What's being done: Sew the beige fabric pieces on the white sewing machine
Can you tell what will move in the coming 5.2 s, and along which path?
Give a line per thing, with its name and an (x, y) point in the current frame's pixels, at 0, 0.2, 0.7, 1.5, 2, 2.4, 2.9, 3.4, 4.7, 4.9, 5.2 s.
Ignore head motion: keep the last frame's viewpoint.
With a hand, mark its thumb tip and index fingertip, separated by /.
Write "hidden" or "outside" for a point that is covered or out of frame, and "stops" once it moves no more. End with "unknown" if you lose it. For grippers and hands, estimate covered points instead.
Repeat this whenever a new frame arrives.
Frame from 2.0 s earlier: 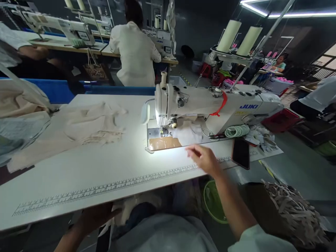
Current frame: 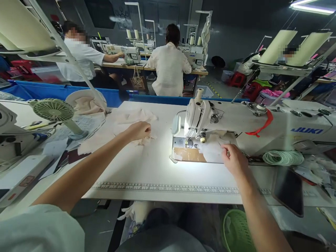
sheer beige fabric piece: (138, 139) (139, 138) (142, 147) (154, 155) (154, 156) (154, 157) (148, 151) (145, 154) (156, 146) (154, 150) (148, 162)
left hand: (150, 132)/(147, 134) (149, 130)/(145, 131) (153, 135)/(150, 137) (183, 148)/(180, 149) (183, 149)/(181, 150) unknown
right hand: (224, 148)/(220, 146) (214, 153)/(209, 151) (180, 161)/(180, 155) (182, 158)/(182, 153) (188, 159)/(187, 158) (188, 158)/(187, 156) (186, 157)/(185, 155) (197, 149)/(194, 148) (197, 140)/(198, 147) (198, 143)/(198, 149) (186, 152)/(187, 152)

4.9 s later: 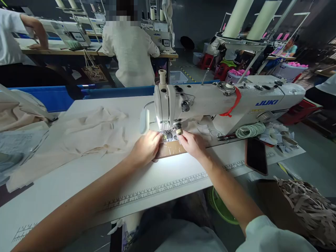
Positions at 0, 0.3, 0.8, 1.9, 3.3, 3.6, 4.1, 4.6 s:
sheer beige fabric piece: (129, 154) (123, 171) (123, 184) (116, 183) (114, 166) (109, 163) (111, 165) (111, 163)
left hand: (156, 142)/(160, 141) (149, 141)/(145, 149) (136, 159)/(133, 167) (134, 151)/(131, 158) (162, 146)/(157, 148) (157, 145)/(160, 146) (161, 154)/(166, 150) (163, 148)/(164, 149)
right hand: (177, 134)/(178, 140) (166, 147)/(167, 147) (166, 148)/(162, 150) (164, 157)/(164, 151) (172, 149)/(167, 148) (172, 150)/(167, 149) (175, 145)/(169, 144) (180, 140)/(174, 139)

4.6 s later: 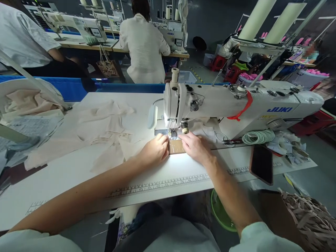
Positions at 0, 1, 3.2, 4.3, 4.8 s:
left hand: (167, 146)/(168, 147) (167, 144)/(168, 144) (137, 230)/(150, 213) (147, 144)/(147, 147) (117, 128)/(118, 132)
right hand: (184, 140)/(178, 138) (180, 131)/(182, 138) (203, 135)/(200, 136) (204, 138)/(203, 140) (205, 136)/(202, 136)

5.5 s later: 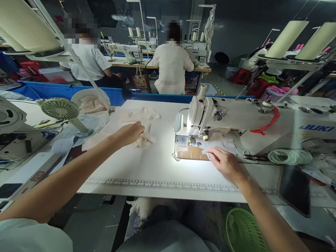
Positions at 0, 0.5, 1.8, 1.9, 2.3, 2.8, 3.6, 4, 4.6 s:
sheer beige fabric piece: (141, 139) (139, 139) (153, 155) (153, 155) (145, 150) (146, 151) (150, 149) (150, 149) (148, 152)
left hand: (140, 134)/(140, 136) (143, 134)/(139, 136) (184, 149)/(180, 149) (184, 148)/(180, 149) (184, 147)/(184, 150) (185, 153)/(186, 149) (187, 150)/(186, 151) (186, 149)/(185, 149) (174, 139)/(173, 143)
right hand: (211, 153)/(206, 154) (205, 155)/(198, 155) (192, 154)/(190, 155) (191, 154)/(188, 153) (188, 156)/(187, 156) (199, 146)/(195, 147) (201, 138)/(201, 145) (200, 139)/(201, 146) (198, 144)/(197, 149)

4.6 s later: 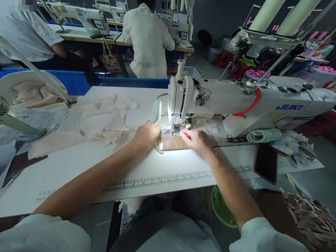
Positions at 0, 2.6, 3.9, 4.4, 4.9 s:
sheer beige fabric piece: (126, 148) (125, 147) (121, 146) stops
left hand: (156, 130)/(156, 135) (167, 138)/(165, 140) (168, 143)/(169, 144) stops
right hand: (182, 134)/(181, 139) (179, 145)/(173, 146) (186, 135)/(180, 133) (185, 133)/(181, 134) (184, 128)/(186, 135)

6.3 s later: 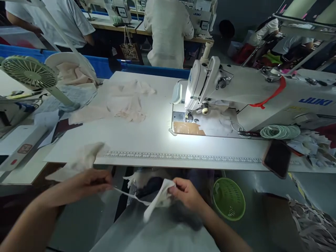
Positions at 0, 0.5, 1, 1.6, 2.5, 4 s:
right hand: (168, 188)/(168, 192) (175, 180)/(176, 181) (218, 124)/(215, 124) (218, 123)/(216, 124) (220, 125)/(219, 126) (186, 132)/(184, 129)

